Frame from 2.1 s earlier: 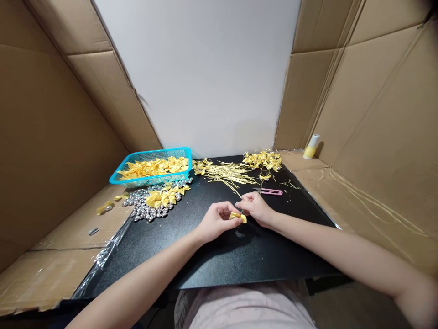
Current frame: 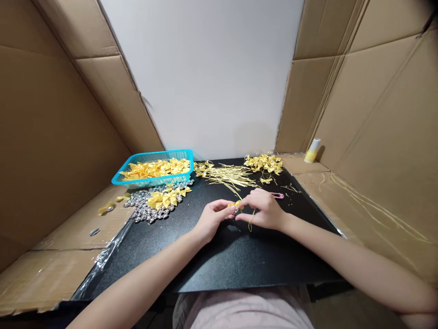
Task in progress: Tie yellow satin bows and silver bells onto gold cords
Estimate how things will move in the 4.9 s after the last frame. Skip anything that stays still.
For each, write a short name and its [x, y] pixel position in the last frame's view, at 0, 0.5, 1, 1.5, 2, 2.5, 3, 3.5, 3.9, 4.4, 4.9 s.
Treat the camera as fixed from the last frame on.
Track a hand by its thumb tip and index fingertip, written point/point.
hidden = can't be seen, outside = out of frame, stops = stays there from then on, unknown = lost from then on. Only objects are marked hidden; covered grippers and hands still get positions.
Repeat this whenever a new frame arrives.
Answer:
yellow satin bow with silver bell: [235, 207] [236, 204] [234, 204] [230, 204] [228, 212] [244, 243] hidden hidden hidden [246, 245] [245, 238]
thin yellow thread: [250, 224] [251, 226] [253, 228] [258, 221] [254, 190] [262, 206] [253, 201] [228, 202] [227, 206] [227, 210] [227, 210]
left hand: [237, 208]/[236, 207] [235, 204]/[234, 203] [239, 209]/[236, 207] [230, 200]/[230, 203] [228, 202]/[231, 204] [242, 242]/[245, 242] [228, 226]/[225, 229] [238, 241]/[239, 241] [249, 243]/[247, 231] [234, 286]/[245, 241] [241, 324]/[249, 246]
right hand: [236, 218]/[239, 210] [236, 210]/[237, 207] [239, 209]/[237, 207] [254, 201]/[269, 200] [284, 154]/[290, 170] [276, 166]/[283, 179] [270, 171]/[275, 178] [224, 171]/[220, 166] [244, 222]/[240, 216] [251, 244]/[245, 249] [243, 209]/[244, 207]

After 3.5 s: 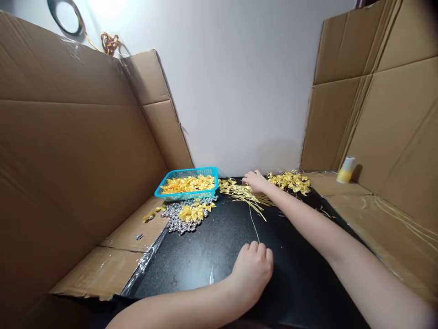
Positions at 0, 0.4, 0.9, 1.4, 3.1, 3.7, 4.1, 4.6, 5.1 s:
yellow satin bow with silver bell: hidden hidden [271, 269] [270, 260] [260, 257] stops
short gold cord: hidden hidden hidden hidden hidden hidden [255, 236] [256, 245] [256, 249]
left hand: [263, 265]/[264, 264] [275, 268]/[273, 255] [260, 314]/[271, 265] outside/[276, 271] unknown
right hand: [246, 188]/[243, 183] [269, 244]/[264, 236] [278, 270]/[271, 274] [267, 229]/[268, 227] [291, 222]/[290, 221] [264, 224]/[267, 230] [272, 240]/[269, 245] [266, 245]/[261, 250] [261, 255]/[262, 255]

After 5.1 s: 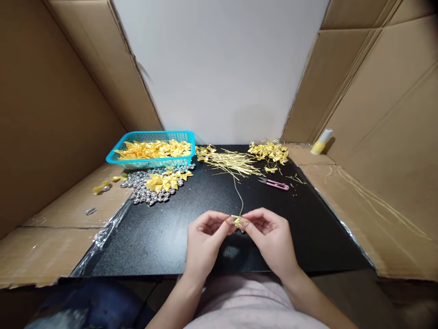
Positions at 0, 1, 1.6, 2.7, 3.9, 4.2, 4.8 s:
thin yellow thread: [240, 196] [240, 196] [240, 196] [240, 196] [251, 209] [264, 208] [264, 208]
short gold cord: [236, 217] [240, 234] [240, 235] [241, 242] [215, 228] stops
left hand: [233, 221]/[230, 222] [235, 223]/[229, 227] [236, 225]/[227, 226] [237, 229]/[239, 235] [215, 223]/[217, 234] stops
right hand: [242, 221]/[242, 222] [246, 227]/[249, 231] [245, 228]/[247, 229] [243, 227]/[250, 225] [265, 223]/[253, 216] [266, 195]/[266, 199] [256, 194]/[249, 186]

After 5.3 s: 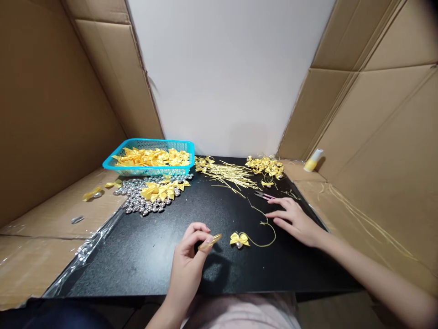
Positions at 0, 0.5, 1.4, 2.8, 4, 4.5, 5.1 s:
thin yellow thread: [270, 225] [272, 229] [274, 234] [265, 246] hidden [267, 221] [265, 221]
short gold cord: [211, 241] [212, 242] [239, 207] [236, 192] [243, 233] [257, 240] [250, 249]
left hand: [213, 237]/[214, 249] [212, 238]/[213, 250] [241, 209]/[242, 217] [237, 195]/[238, 199] [244, 231]/[242, 242] [237, 239]/[234, 233] [243, 238]/[241, 240]
right hand: [273, 219]/[265, 217] [253, 201]/[253, 206] [246, 192]/[249, 200] [244, 202]/[242, 207] [247, 235]/[268, 232] [253, 234]/[273, 235] [256, 237]/[271, 243]

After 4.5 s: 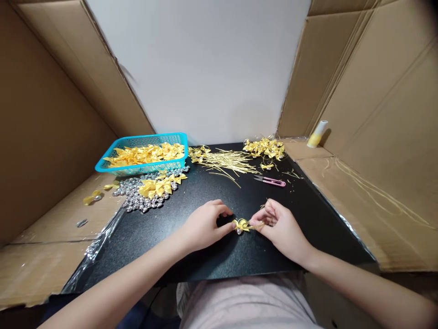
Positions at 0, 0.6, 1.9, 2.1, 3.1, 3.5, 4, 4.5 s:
short gold cord: [255, 226] [248, 235] [250, 243] [250, 242] [249, 244] [241, 224] [233, 228] [228, 231]
left hand: [235, 226]/[233, 220] [241, 226]/[239, 227] [250, 231]/[250, 228] [250, 229]/[250, 228] [251, 235]/[250, 236] [246, 230]/[244, 233] [246, 232]/[242, 236] [246, 235]/[231, 225]
right hand: [250, 221]/[271, 219] [254, 223]/[269, 228] [254, 225]/[266, 233] [254, 225]/[267, 231] [254, 226]/[265, 232] [268, 217]/[282, 217] [261, 225]/[262, 239] [258, 226]/[259, 243]

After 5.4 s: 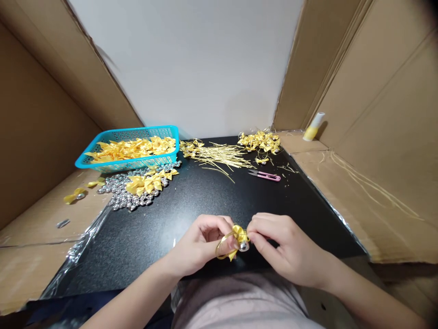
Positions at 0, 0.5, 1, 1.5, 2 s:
left hand: [240, 246]/[231, 253] [241, 247]/[232, 254] [236, 250]/[226, 255] [237, 245]/[236, 238] [237, 245]/[237, 238]

